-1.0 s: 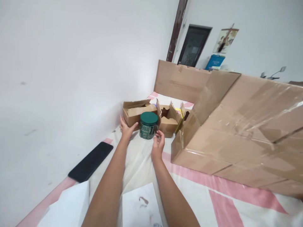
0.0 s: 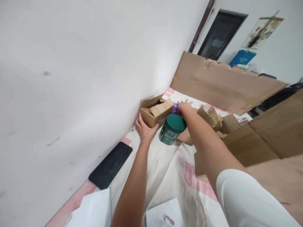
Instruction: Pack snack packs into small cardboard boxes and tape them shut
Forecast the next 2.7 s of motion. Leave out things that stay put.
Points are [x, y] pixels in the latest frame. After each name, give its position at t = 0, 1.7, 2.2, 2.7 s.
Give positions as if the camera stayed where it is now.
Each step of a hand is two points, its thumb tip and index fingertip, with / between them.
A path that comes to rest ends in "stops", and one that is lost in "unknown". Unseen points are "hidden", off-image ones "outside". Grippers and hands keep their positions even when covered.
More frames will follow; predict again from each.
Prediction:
purple soft pack: [175, 108] outside hidden hidden

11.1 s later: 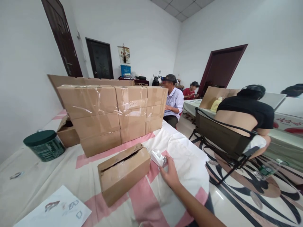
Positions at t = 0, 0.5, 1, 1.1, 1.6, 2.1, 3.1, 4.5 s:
right hand: [161, 167]/[163, 157] [160, 155]/[160, 157] [159, 152]/[162, 157] [160, 153]/[162, 158] [162, 156]/[162, 160] [162, 155]/[166, 159] [166, 164]/[168, 168] [165, 159]/[170, 168]

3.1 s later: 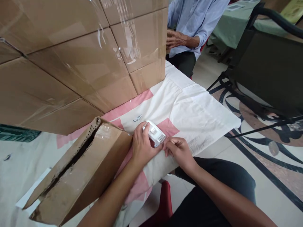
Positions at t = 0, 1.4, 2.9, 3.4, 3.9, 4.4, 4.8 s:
small oblong cardboard box: [80, 173] [80, 173] [80, 173] [87, 167] [83, 193] [90, 179] [91, 179]
strip of clear tape: [165, 143] [165, 140] [166, 137] [137, 138] [103, 131] [101, 139] [95, 143]
left hand: [163, 141]/[149, 123] [159, 136]/[149, 122] [162, 138]/[147, 123] [86, 193]/[74, 173] outside/[100, 196] outside/[105, 182] outside/[105, 182]
right hand: [166, 145]/[168, 153] [163, 141]/[171, 150] [164, 142]/[173, 148] [122, 164]/[148, 167] [69, 159]/[78, 145] [66, 172]/[67, 159] [48, 181]/[56, 164]

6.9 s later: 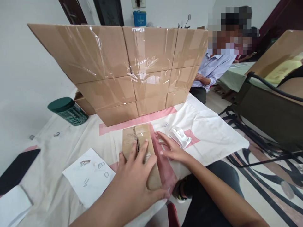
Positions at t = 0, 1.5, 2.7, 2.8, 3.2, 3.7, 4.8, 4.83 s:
small oblong cardboard box: [141, 153] [131, 164] stops
white paper sheet with clips: [88, 175] [37, 179] [145, 174] [143, 172] [139, 177] [141, 170] [146, 192] [147, 192]
left hand: [162, 191]/[158, 157] outside/[0, 192] [156, 206]/[156, 198] [156, 208]/[156, 200] [149, 210]/[146, 209] [154, 208]/[152, 204] [150, 188]/[155, 188] [152, 189]/[157, 189]
right hand: [159, 155]/[156, 132] [161, 159]/[161, 145] [164, 209]/[165, 216] [163, 209]/[166, 215] [160, 213]/[165, 221] [161, 207]/[163, 219] [162, 186]/[165, 194] [162, 183]/[166, 192]

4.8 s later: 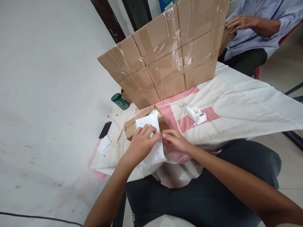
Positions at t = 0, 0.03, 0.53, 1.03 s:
white paper sheet with clips: [151, 137] [151, 138] [153, 144] [156, 139]
left hand: [154, 136]/[158, 138] [154, 137]/[158, 139] [156, 140]/[161, 141] [155, 142]/[159, 143]
right hand: [161, 137]/[164, 143] [161, 135]/[165, 142] [163, 137]/[165, 141] [167, 136]/[169, 139]

